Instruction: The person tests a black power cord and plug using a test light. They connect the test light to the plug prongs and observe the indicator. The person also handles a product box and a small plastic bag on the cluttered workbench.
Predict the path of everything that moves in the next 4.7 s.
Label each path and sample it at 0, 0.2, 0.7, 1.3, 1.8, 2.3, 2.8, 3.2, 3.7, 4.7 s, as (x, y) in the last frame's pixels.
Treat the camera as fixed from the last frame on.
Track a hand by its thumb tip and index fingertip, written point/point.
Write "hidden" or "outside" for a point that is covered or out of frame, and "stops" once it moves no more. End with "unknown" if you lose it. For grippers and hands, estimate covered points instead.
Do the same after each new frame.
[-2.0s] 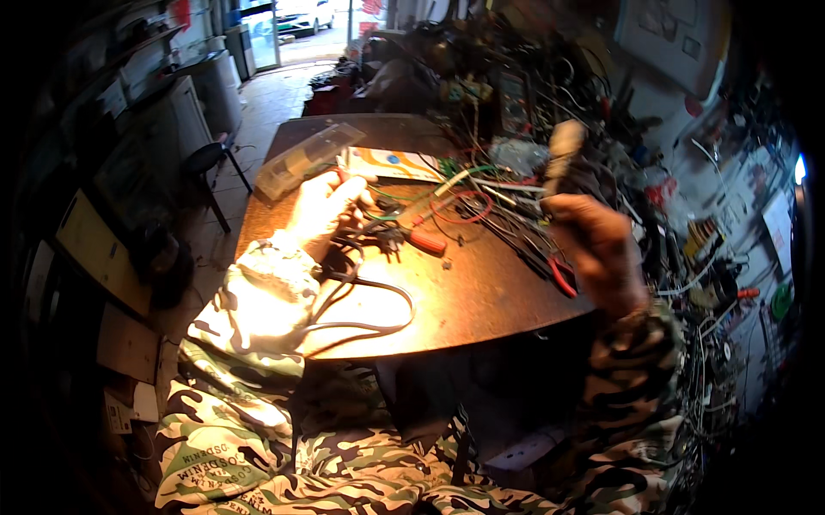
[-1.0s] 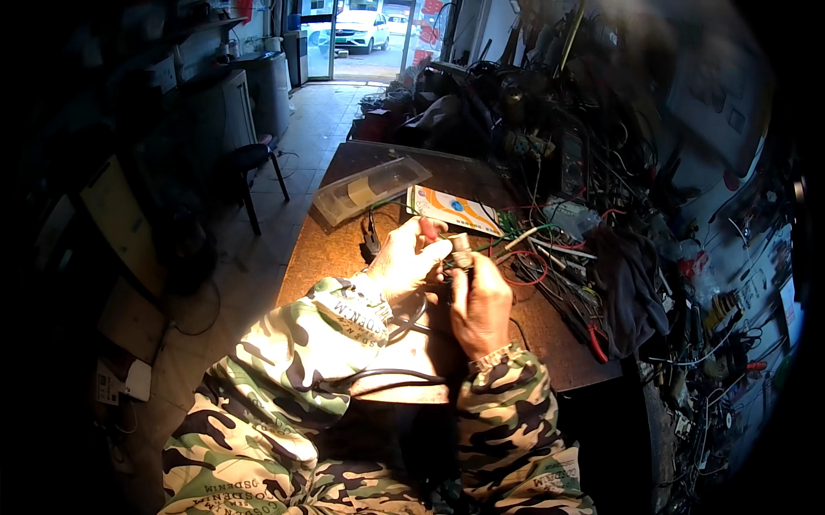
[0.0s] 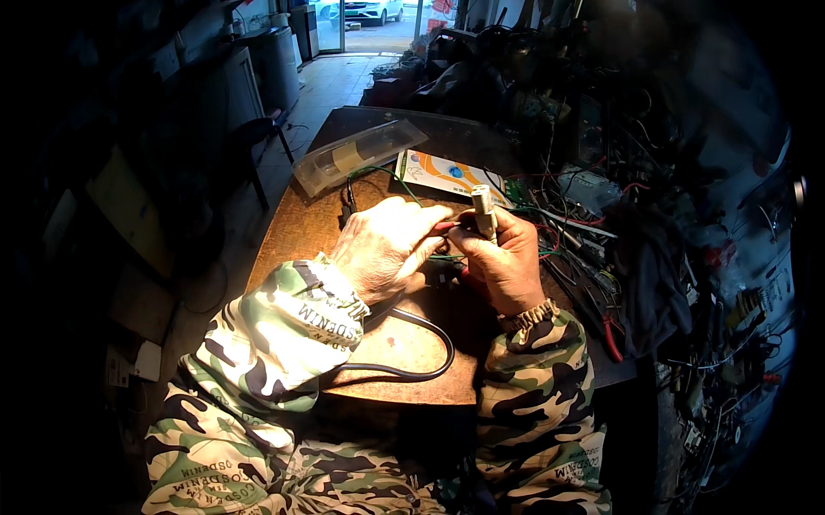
beige power cord with socket connector: (485, 212) (480, 214) (452, 223) (425, 216) (427, 223) (431, 212) (411, 216) (414, 229) (412, 236) (415, 259)
red alligator clip test lead: (445, 227) (443, 223) (420, 186) (434, 176) (459, 209) (503, 172) (485, 190) (458, 221) (459, 231) (439, 259)
left hand: (434, 238)/(440, 211) (425, 237)/(431, 211) (419, 225)/(418, 177) (447, 234)/(448, 217) (446, 238)/(449, 234) (443, 224)/(453, 208) (417, 228)/(419, 201) (410, 254)/(421, 219) (403, 255)/(415, 226) (405, 266)/(423, 231)
right hand: (454, 232)/(450, 219) (445, 233)/(445, 219) (443, 243)/(447, 221) (433, 246)/(436, 222) (453, 222)/(442, 202) (502, 185)/(492, 188) (483, 200)/(484, 186) (467, 231)/(468, 211) (466, 243)/(467, 226) (450, 267)/(454, 260)

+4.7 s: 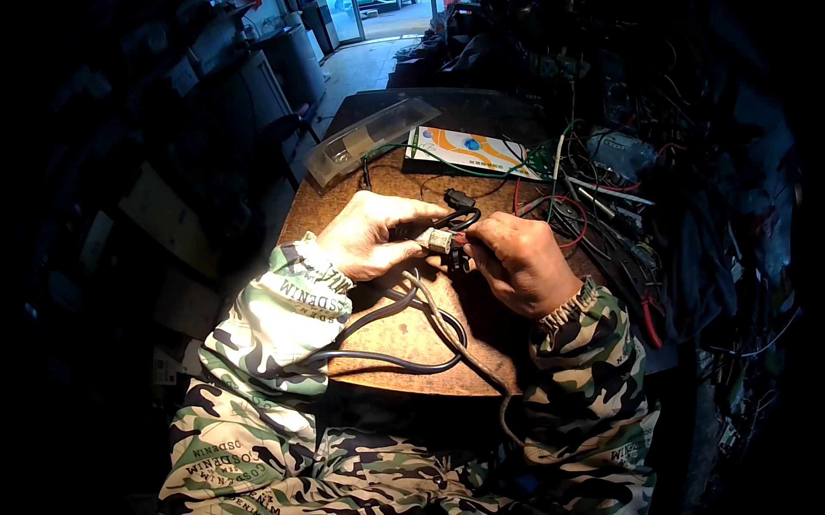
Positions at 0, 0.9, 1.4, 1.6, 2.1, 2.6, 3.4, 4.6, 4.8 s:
black power cord with plug: (407, 301) (417, 299) (401, 294) (406, 288) (378, 282) (390, 290) (398, 297) stops
green test lead with black clip: (389, 147) (389, 147) (389, 147) (450, 113) (456, 112) (441, 104) (435, 97) (483, 59) (478, 64)
clear test light screwdriver: hidden hidden hidden hidden hidden hidden (502, 121) (487, 163) (486, 168)
left hand: (426, 248)/(443, 211) (383, 197)/(348, 210) (378, 206)/(353, 211) (405, 177)/(398, 183) (383, 168)/(392, 170) (406, 186)/(417, 177) (403, 172)/(415, 177) (411, 183)/(421, 183) (413, 186)/(420, 185)
right hand: (472, 247)/(475, 240) (695, 192)/(695, 177) (594, 151)/(592, 149) (521, 304)/(529, 304) (573, 348)/(579, 341) (638, 258)/(645, 245) (545, 151)/(530, 123) (512, 167)/(506, 166) (516, 166)/(504, 169)

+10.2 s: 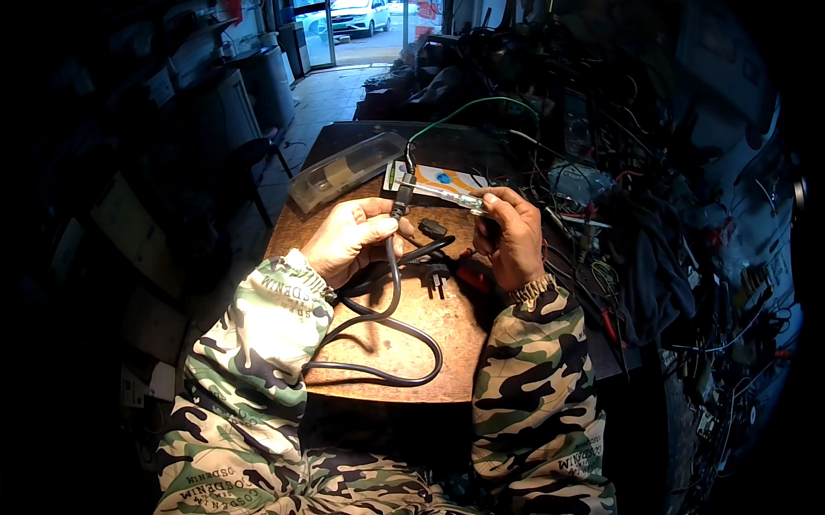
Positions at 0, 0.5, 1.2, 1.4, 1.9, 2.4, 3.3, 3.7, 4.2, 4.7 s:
green test lead with black clip: (474, 102) (475, 103) (471, 103) (469, 103) (463, 101) (463, 97) (459, 94) (460, 96) (465, 101) (469, 107)

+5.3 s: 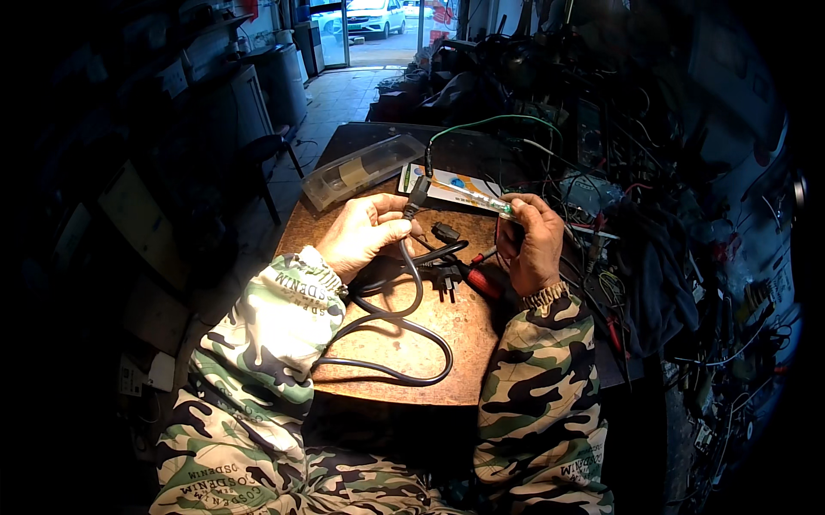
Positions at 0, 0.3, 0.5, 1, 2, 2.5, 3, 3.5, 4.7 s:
green test lead with black clip: (490, 118) (492, 119) (493, 120) (492, 122) (489, 118) (485, 116) (486, 119) (468, 111) (452, 111)
clear test light screwdriver: (485, 201) (486, 202) (482, 204) (479, 205) (471, 211) (468, 213) (463, 220) (451, 238) (451, 245)
left hand: (411, 225)/(408, 205) (411, 225)/(408, 206) (411, 224)/(408, 205) (411, 221)/(405, 202) (410, 221)/(399, 201) (410, 221)/(398, 198) (408, 205)/(410, 203) stops
right hand: (517, 200)/(502, 202) (517, 200)/(502, 202) (514, 202)/(497, 203) (511, 204)/(497, 204) (502, 207)/(489, 209) (499, 209)/(486, 212) (495, 212)/(481, 217) (480, 223)/(468, 231) (484, 225)/(474, 232)

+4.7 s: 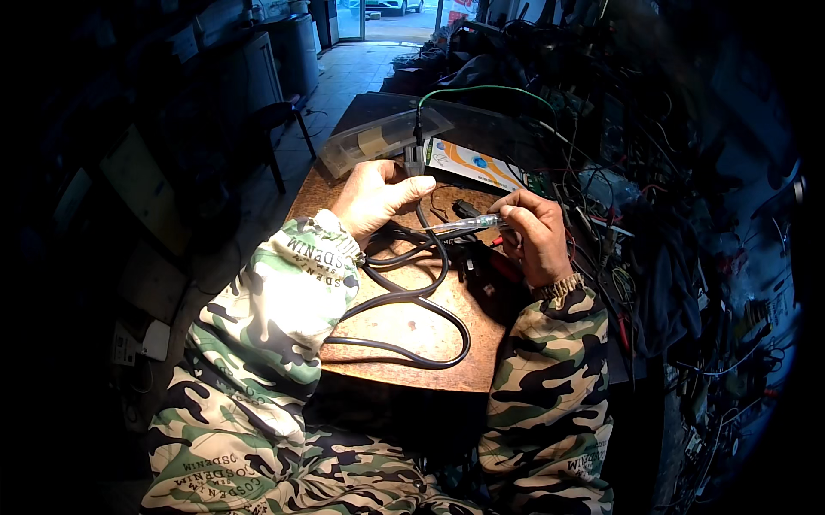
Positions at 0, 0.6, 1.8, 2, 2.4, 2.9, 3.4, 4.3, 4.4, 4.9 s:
green test lead with black clip: (485, 88) (492, 101) (497, 104) (491, 101) (487, 97) (494, 103) (494, 105) (486, 94) stops
left hand: (435, 182)/(423, 184) (442, 190)/(417, 193) (439, 191)/(412, 197) (435, 193)/(409, 198) (435, 193)/(419, 201) (437, 193)/(411, 200) (438, 194)/(401, 200) (438, 189)/(418, 195) (436, 183)/(413, 192) (426, 178)/(396, 190)

